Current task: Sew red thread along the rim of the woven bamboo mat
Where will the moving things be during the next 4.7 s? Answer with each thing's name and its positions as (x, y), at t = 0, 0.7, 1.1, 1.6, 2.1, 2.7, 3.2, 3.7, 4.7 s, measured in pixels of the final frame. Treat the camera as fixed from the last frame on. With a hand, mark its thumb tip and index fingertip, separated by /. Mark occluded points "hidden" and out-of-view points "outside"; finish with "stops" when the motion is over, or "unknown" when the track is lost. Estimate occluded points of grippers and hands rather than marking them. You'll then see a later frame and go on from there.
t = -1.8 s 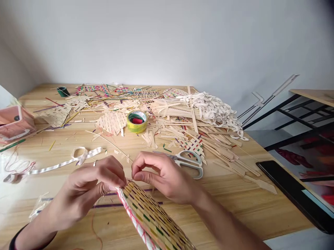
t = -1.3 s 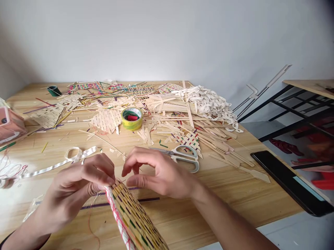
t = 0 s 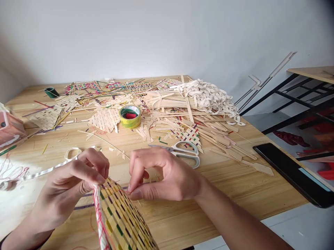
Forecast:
woven bamboo mat: (122, 219) (119, 222) (120, 222) (118, 222) (118, 222) (139, 223) (134, 219) (143, 203) (112, 131)
red thread: (91, 221) (78, 247) (79, 247) (79, 247) (80, 247) (96, 229) (93, 239) (95, 232) (93, 230)
left hand: (97, 183)/(99, 185) (93, 186)/(96, 189) (92, 189)/(95, 193) (92, 189)/(92, 188) (92, 188)/(93, 190) (101, 183)/(105, 191) (93, 167)/(96, 172) (96, 160)/(97, 164) (81, 139)/(82, 143)
right hand: (125, 203)/(136, 197) (126, 187)/(134, 188) (126, 187)/(134, 188) (125, 194)/(133, 193) (124, 170)/(130, 176) (118, 180)/(124, 189) (152, 128)/(157, 130) (164, 120)/(169, 120) (118, 173)/(117, 169)

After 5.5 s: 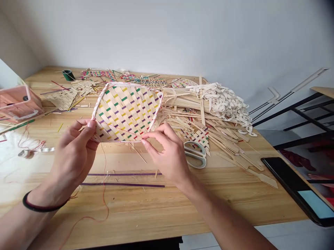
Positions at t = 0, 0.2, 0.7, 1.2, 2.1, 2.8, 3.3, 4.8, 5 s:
woven bamboo mat: (128, 112) (126, 110) (125, 110) (120, 103) (139, 218) (130, 220) (146, 215) (148, 223) (149, 213)
red thread: (104, 198) (104, 198) (105, 199) (104, 200) (107, 204) (104, 205) (103, 206) (112, 201) (109, 201)
left hand: (98, 119)/(94, 122) (98, 118)/(94, 122) (91, 118)/(95, 119) (89, 118)/(91, 122) (117, 172)/(122, 185) (119, 174)/(123, 192) (119, 159)/(115, 169) (128, 171)/(120, 175) (130, 165)/(122, 170)
right hand: (145, 138)/(141, 139) (146, 138)/(142, 141) (145, 139)/(142, 142) (143, 142)/(140, 147) (148, 158)/(135, 136) (150, 147)/(147, 157) (164, 124)/(164, 130) (178, 117)/(177, 118) (179, 116)/(173, 118)

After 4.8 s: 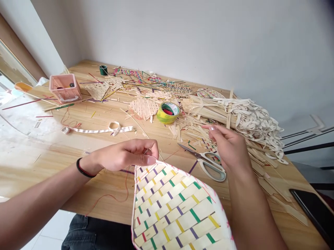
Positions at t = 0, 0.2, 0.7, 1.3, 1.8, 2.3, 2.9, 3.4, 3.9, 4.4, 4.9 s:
woven bamboo mat: (178, 210) (176, 204) (172, 171) (176, 166) (176, 168) (182, 172) (184, 165) (183, 169) (187, 166) (185, 169) (178, 190)
red thread: (127, 189) (127, 187) (134, 181) (136, 179) (135, 180) (136, 181) (135, 181) (134, 183) (133, 183) (124, 181) (105, 180)
left hand: (161, 162)/(150, 165) (160, 159)/(150, 162) (156, 132)/(155, 146) (158, 162)/(165, 157) (160, 167)/(159, 170) (163, 155)/(158, 159) (160, 154)/(152, 162) (152, 141)/(146, 149) (163, 151)/(161, 158) (148, 135)/(141, 142) (145, 132)/(133, 139)
right hand: (207, 125)/(204, 126) (211, 124)/(202, 125) (172, 152)/(181, 160) (183, 146)/(183, 153) (184, 148)/(184, 154) (188, 148)/(188, 154) (190, 145)/(190, 151) (187, 149)/(191, 156) (191, 144)/(196, 152) (185, 147)/(189, 154) (176, 167)/(186, 171)

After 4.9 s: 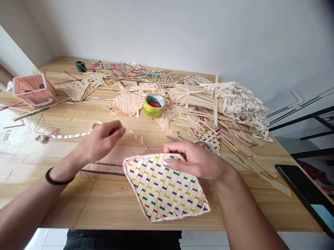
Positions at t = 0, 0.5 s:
woven bamboo mat: (166, 187) (168, 204)
red thread: (86, 191) (82, 202)
left hand: (128, 131)/(116, 140) (141, 147)/(142, 154)
right hand: (162, 164)/(174, 166) (159, 179)/(170, 177)

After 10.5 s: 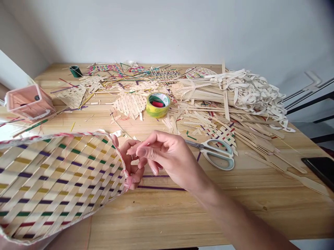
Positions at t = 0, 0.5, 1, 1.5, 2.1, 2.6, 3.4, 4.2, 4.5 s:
woven bamboo mat: hidden hidden (112, 214) (127, 201) (125, 199) stops
red thread: (91, 229) (90, 233) (76, 194) (88, 236) (86, 233) (86, 231) (87, 231) (89, 231) (89, 234)
sewing needle: hidden hidden hidden (145, 163) (141, 157) (141, 156) stops
right hand: (132, 154)/(144, 154) (126, 176)/(136, 174) (130, 194)/(143, 182) (135, 165)/(146, 161) (134, 152)/(142, 158) (134, 153)/(140, 157) (132, 154)/(139, 159) (134, 148)/(144, 159) (134, 150)/(142, 160)

